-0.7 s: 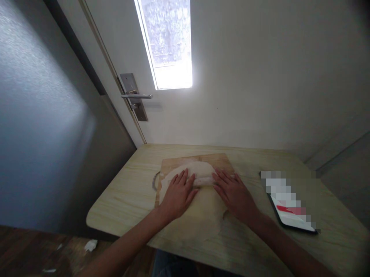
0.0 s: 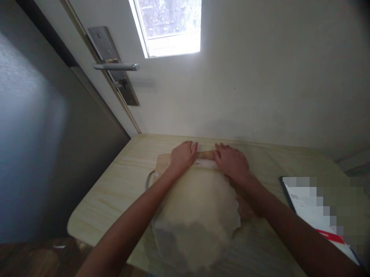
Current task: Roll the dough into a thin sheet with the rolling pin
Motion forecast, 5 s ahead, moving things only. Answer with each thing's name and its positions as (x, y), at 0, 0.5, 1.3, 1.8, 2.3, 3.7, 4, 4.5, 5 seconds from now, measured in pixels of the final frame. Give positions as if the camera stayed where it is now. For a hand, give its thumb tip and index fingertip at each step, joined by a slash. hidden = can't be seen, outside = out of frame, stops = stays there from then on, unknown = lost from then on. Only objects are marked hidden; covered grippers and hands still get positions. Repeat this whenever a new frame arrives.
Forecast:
wooden rolling pin: (206, 164) (206, 161) (208, 181) (206, 165) (204, 159) (205, 182) (206, 180) (205, 172) (206, 166)
left hand: (197, 144)/(193, 149) (194, 142)/(190, 147) (196, 180)/(192, 175) (196, 154)/(192, 157) (193, 141)/(189, 146) (193, 189)/(189, 177) (195, 185)/(188, 178) (196, 172)/(188, 169) (196, 162)/(187, 166)
right hand: (214, 153)/(215, 148) (214, 148)/(218, 152) (217, 187)/(217, 173) (215, 159)/(215, 154) (215, 146)/(216, 148) (212, 193)/(210, 179) (209, 190)/(211, 179) (202, 175)/(208, 170) (199, 168)/(207, 169)

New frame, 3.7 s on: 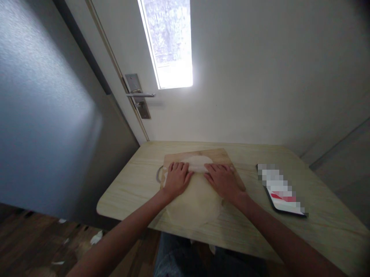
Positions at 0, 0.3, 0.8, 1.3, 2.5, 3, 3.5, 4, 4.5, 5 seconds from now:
wooden rolling pin: (201, 168) (202, 168) (201, 163) (201, 160) (200, 168) (202, 164) (202, 164) (201, 175) (200, 167) (199, 159)
left hand: (192, 172)/(189, 167) (194, 171)/(189, 168) (195, 162)/(189, 163) (194, 156)/(188, 162) (195, 172)/(188, 171) (194, 160)/(187, 167) (193, 163)/(189, 167) (191, 183)/(187, 178) (192, 171)/(188, 164) (189, 156)/(187, 156)
right hand: (206, 174)/(205, 167) (204, 173)/(206, 168) (199, 164)/(204, 163) (196, 160)/(203, 163) (200, 173)/(204, 169) (198, 164)/(203, 166) (198, 167)/(203, 166) (201, 176)/(203, 175) (198, 166)/(196, 158) (195, 154)/(194, 149)

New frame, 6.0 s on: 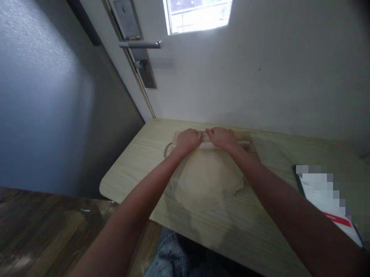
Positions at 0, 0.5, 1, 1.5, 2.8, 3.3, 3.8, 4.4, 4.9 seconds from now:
wooden rolling pin: (214, 144) (218, 156) (221, 164) (218, 164) (219, 147) (219, 152) (219, 153) (218, 146) (217, 142)
left hand: (201, 132)/(195, 138) (203, 143)/(198, 145) (210, 169)/(206, 160) (212, 167)/(210, 157) (206, 132)/(203, 137) (207, 142)/(204, 144) (208, 146)/(205, 146) (208, 129)/(203, 134) (206, 123)/(204, 127)
right hand: (207, 130)/(211, 135) (210, 140)/(214, 145) (215, 159)/(215, 154) (216, 158)/(215, 150) (213, 131)/(212, 129) (215, 142)/(213, 140) (214, 146)/(212, 138) (212, 129)/(213, 129) (213, 123)/(211, 125)

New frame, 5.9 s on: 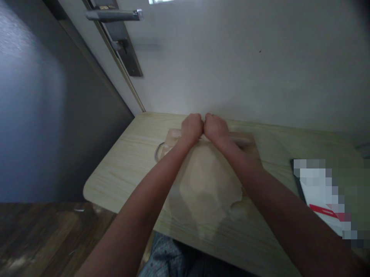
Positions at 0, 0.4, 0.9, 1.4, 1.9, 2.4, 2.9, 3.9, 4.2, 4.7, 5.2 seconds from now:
wooden rolling pin: (213, 138) (211, 144) (212, 153) (212, 145) (213, 139) (213, 134) (213, 135) (216, 155) (230, 149) (238, 145) (242, 142)
left hand: (199, 120)/(199, 123) (202, 128)/(200, 134) (202, 142)/(201, 141) (203, 130)/(200, 135) (204, 120)/(201, 126) (204, 112)/(202, 118) (202, 115)/(202, 119) (188, 157)/(182, 138) (185, 169)/(180, 152) (182, 148)/(182, 147) (192, 144)/(189, 146)
right hand: (208, 120)/(206, 122) (207, 130)/(205, 132) (206, 144)/(202, 142) (203, 134)/(205, 128) (207, 121)/(207, 124) (208, 114)/(207, 118) (210, 114)/(208, 118) (211, 158)/(207, 151) (232, 155)/(228, 144) (239, 152)/(238, 141) (244, 150)/(243, 139)

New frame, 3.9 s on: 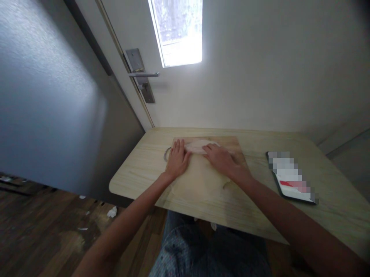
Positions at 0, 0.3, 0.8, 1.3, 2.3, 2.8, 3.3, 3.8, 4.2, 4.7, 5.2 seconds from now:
wooden rolling pin: (209, 152) (219, 146) (224, 144) (226, 141) (238, 133) (237, 134) (229, 136) (212, 150) (210, 152) (212, 146) (213, 142)
flat sheet of dough: (200, 171) (200, 171) (199, 171) (199, 170) (201, 161) (204, 163) (202, 170) stops
left hand: (190, 154)/(184, 142) (188, 164)/(183, 153) (184, 149)/(185, 149) (191, 145)/(190, 147) (185, 157)/(184, 155) (194, 168)/(188, 161) (180, 174)/(175, 177) (174, 168)/(171, 177) (207, 158)/(202, 147) (208, 138)/(203, 134) (207, 130)/(202, 134)
right hand: (206, 154)/(203, 150) (220, 151)/(217, 144) (225, 148)/(223, 141) (228, 146)/(227, 139) (239, 141)/(242, 134) (238, 141)/(241, 134) (230, 143)/(232, 136) (216, 154)/(212, 148) (212, 157)/(209, 150) (210, 142)/(208, 139) (210, 133)/(208, 131)

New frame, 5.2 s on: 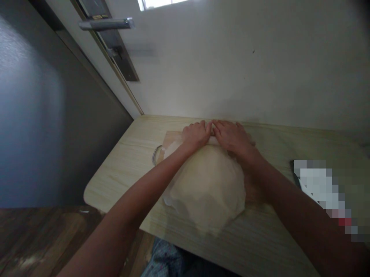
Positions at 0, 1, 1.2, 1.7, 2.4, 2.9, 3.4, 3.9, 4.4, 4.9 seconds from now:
wooden rolling pin: (217, 140) (218, 142) (218, 145) (217, 154) (218, 150) (218, 144) (217, 140) (218, 137) (218, 139) (218, 150)
left hand: (211, 124)/(203, 128) (206, 130)/(201, 133) (207, 136)/(201, 138) (206, 147)/(199, 138) (207, 143)/(203, 136) (208, 134)/(205, 130) (208, 126)/(205, 122) (209, 121)/(205, 124) (209, 124)/(204, 129) (208, 138)/(202, 137)
right hand: (215, 129)/(213, 124) (217, 134)/(216, 134) (216, 140)/(215, 139) (214, 154)/(213, 142) (214, 150)/(212, 139) (214, 140)/(212, 131) (216, 131)/(212, 127) (216, 126)/(214, 125) (216, 130)/(216, 133) (215, 144)/(213, 139)

